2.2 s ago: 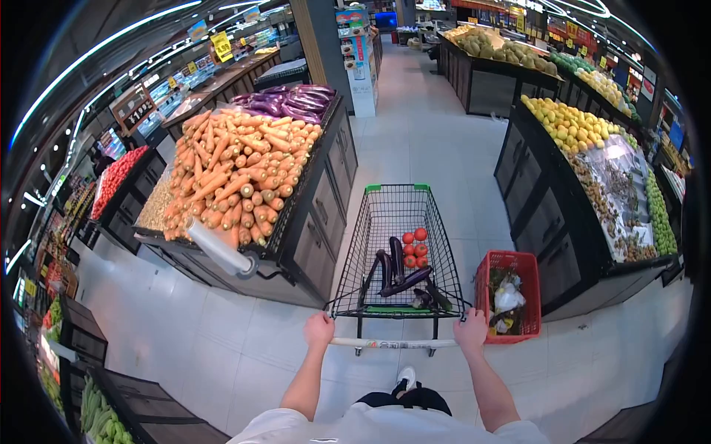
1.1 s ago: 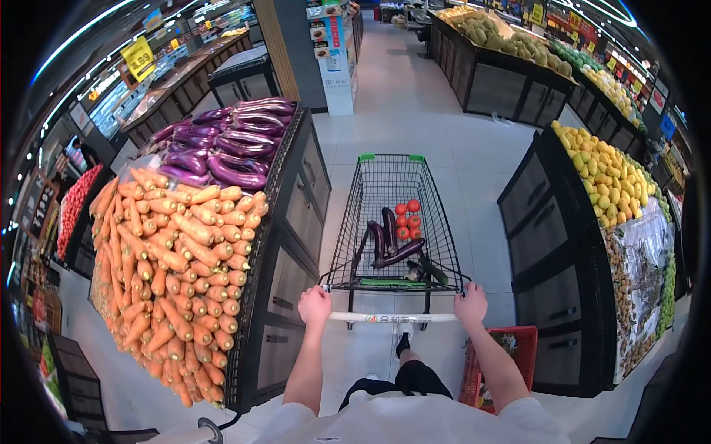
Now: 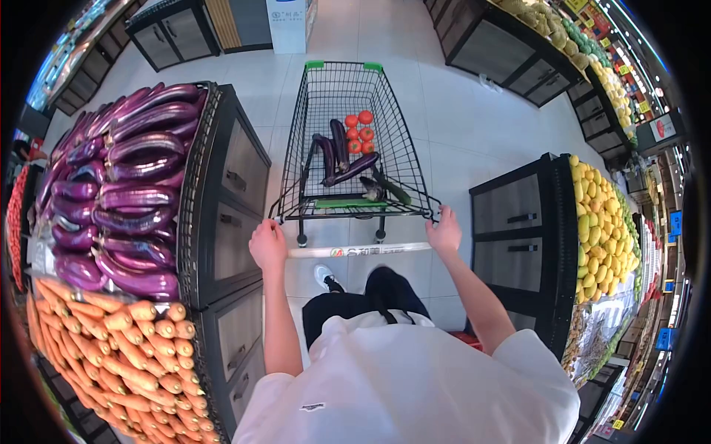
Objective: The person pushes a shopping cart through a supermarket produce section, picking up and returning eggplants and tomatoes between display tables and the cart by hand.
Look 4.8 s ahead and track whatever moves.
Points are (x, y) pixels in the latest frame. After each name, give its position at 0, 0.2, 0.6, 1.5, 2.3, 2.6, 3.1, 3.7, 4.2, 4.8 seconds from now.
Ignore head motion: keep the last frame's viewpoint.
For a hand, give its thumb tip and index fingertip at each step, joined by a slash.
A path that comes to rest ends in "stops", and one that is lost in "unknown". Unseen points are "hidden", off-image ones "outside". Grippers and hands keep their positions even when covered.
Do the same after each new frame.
wire shopping cart with green trim: (347, 161) (350, 148) (347, 100) stops
thick purple eggplant: (371, 186) (371, 186) (371, 186) (354, 170) (297, 88) (208, 145) (149, 247) (70, 225) (56, 241) (57, 236)
left hand: (276, 228)/(273, 230) (277, 206)/(275, 206) (325, 148)/(323, 137) (373, 129)/(362, 137) (265, 107)/(269, 105) (235, 183)/(187, 190) (171, 300)/(149, 278) (77, 230)/(65, 247) (78, 233)/(56, 241) (79, 226)/(64, 230)
right hand: (430, 223)/(441, 211) (434, 198)/(443, 185) (377, 153)/(377, 153) (375, 130)/(369, 129) (306, 52)/(283, 22) (145, 135)/(138, 121) (97, 251)/(100, 258) (52, 233)/(51, 228) (55, 249)/(58, 238) (77, 186)/(73, 183)

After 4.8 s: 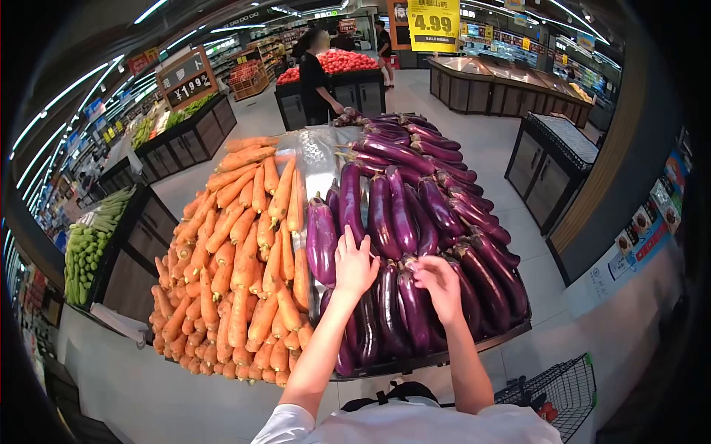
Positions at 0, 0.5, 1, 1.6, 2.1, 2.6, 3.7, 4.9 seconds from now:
wire shopping cart with green trim: (544, 402) (544, 402) (528, 421) (515, 411) (528, 384) (544, 350) (535, 277) (510, 212)
left hand: (375, 259)/(365, 235) (397, 344)/(397, 339) outside outside outside (525, 427)/(525, 423) (574, 347)/(567, 342) (563, 238)/(558, 237)
right hand: (420, 274)/(421, 260) (491, 411)/(500, 402) outside outside outside (555, 440)/(559, 437) (604, 333)/(604, 330) (584, 230)/(581, 231)

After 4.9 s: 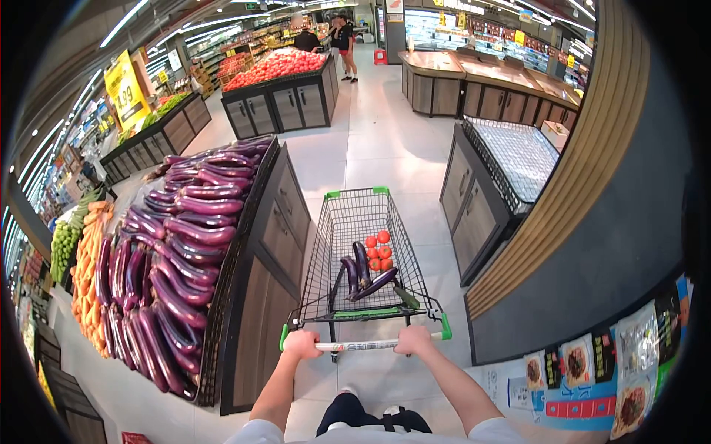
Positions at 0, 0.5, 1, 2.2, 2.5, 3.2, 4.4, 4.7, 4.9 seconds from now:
wire shopping cart with green trim: (367, 264) (348, 199) (343, 160) (319, 110) (315, 106) (294, 100) (264, 101) (254, 102) (245, 104)
left hand: (319, 352)/(315, 345) (317, 270)/(315, 265) (315, 210)/(313, 208) (312, 136)/(311, 137) (309, 128)/(307, 129) (288, 118)/(285, 119) (247, 116)/(247, 115) (239, 114)/(237, 114) (234, 114)/(230, 113)
right hand: (400, 349)/(406, 344) (386, 269)/(393, 266) (371, 210)/(380, 209) (354, 132)/(357, 134) (347, 127)/(348, 127) (318, 111)/(317, 112) (279, 107)/(281, 108) (262, 110)/(264, 111) (250, 112)/(252, 113)

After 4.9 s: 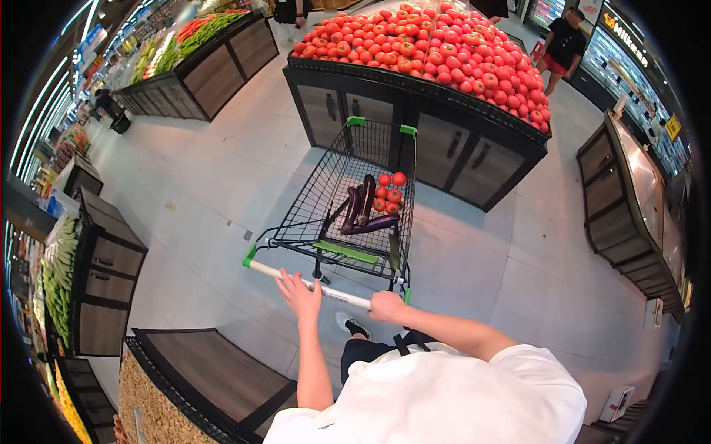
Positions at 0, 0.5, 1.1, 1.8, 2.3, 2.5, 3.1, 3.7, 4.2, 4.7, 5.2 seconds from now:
wire shopping cart with green trim: (355, 211) (303, 186) (300, 173) (276, 144) (277, 161) stops
red tomato: (399, 179) (399, 179) (399, 179) (399, 179) (399, 179) (399, 179) (386, 161) (334, 97) (376, 45) (388, 44) (377, 45)
left hand: (315, 286)/(299, 276) (260, 254)/(244, 242) (308, 228)/(292, 218) (322, 144)/(319, 141) (317, 152)/(318, 157) (325, 166)/(325, 171) (325, 169)/(331, 175) (330, 103)/(326, 105) (379, 51)/(370, 48) (385, 56)/(377, 47) (367, 74)/(364, 71)
right hand: (373, 314)/(379, 309) (331, 270)/(330, 257) (416, 208)/(416, 207) (426, 171)/(428, 173) (327, 121)/(325, 122) (330, 151)/(331, 153) (325, 170)/(334, 171) (334, 99)/(333, 91) (386, 50)/(385, 42) (389, 47)/(391, 41) (373, 58)/(369, 56)

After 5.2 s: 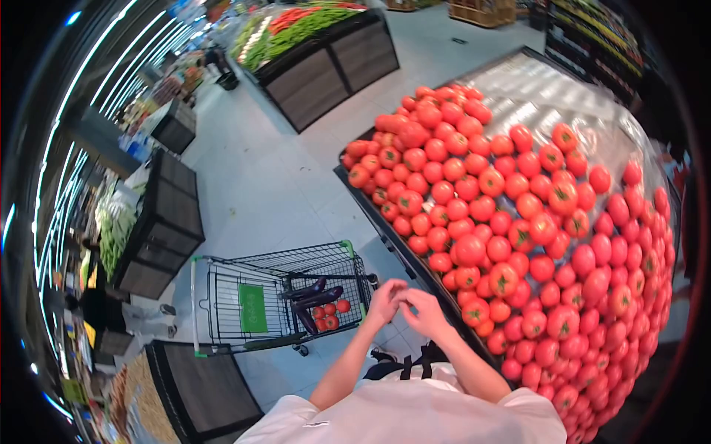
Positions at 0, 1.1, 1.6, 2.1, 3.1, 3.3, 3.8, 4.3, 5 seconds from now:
wire shopping cart with green trim: (287, 300) (276, 283) (253, 257) (253, 257) (222, 210) (219, 204) (208, 187) (198, 181) (195, 174)
left hand: (402, 295)/(403, 285) (308, 383)/(311, 383) (280, 357)/(283, 358) (277, 352)/(278, 353) (205, 256)/(203, 256) (202, 249)/(202, 249) (191, 228)/(193, 227) (183, 215)/(185, 217) (175, 202)/(177, 205)
right hand: (403, 305)/(399, 300) (341, 278)/(347, 276) (350, 294)/(351, 291) (320, 261)/(321, 262) (234, 230)/(236, 227) (233, 218)/(238, 216) (221, 194)/(227, 192) (207, 180)/(213, 178) (201, 169)/(206, 170)

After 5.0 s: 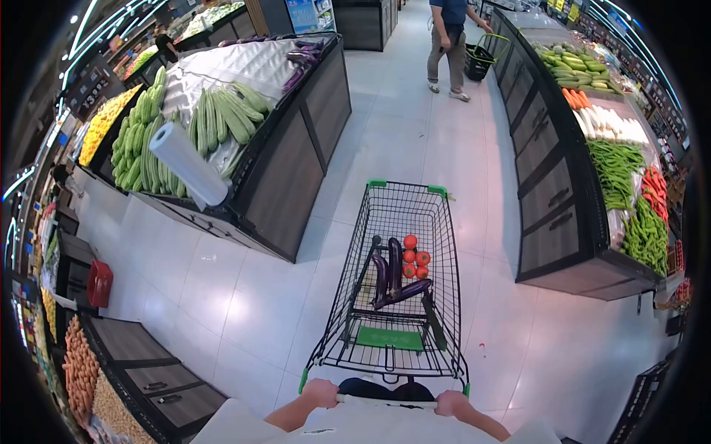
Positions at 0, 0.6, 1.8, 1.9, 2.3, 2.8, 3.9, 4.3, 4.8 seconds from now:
wire shopping cart with green trim: (398, 283) (393, 204) (392, 116) (392, 112) (394, 100) (392, 87) (396, 68) stops
left hand: (333, 404)/(331, 397) (345, 291)/(340, 294) (358, 127)/(356, 132) (358, 120)/(357, 125) (360, 99)/(359, 102) (362, 80)/(361, 82) (327, 79)/(327, 80) (285, 84)/(276, 83) (289, 84)/(285, 83)
right hand: (440, 410)/(441, 406) (454, 301)/(454, 304) (442, 133)/(442, 137) (441, 127)/(441, 131) (436, 107)/(437, 110) (426, 85)/(429, 86) (376, 55)/(374, 49) (306, 65)/(299, 64) (288, 80)/(283, 78)

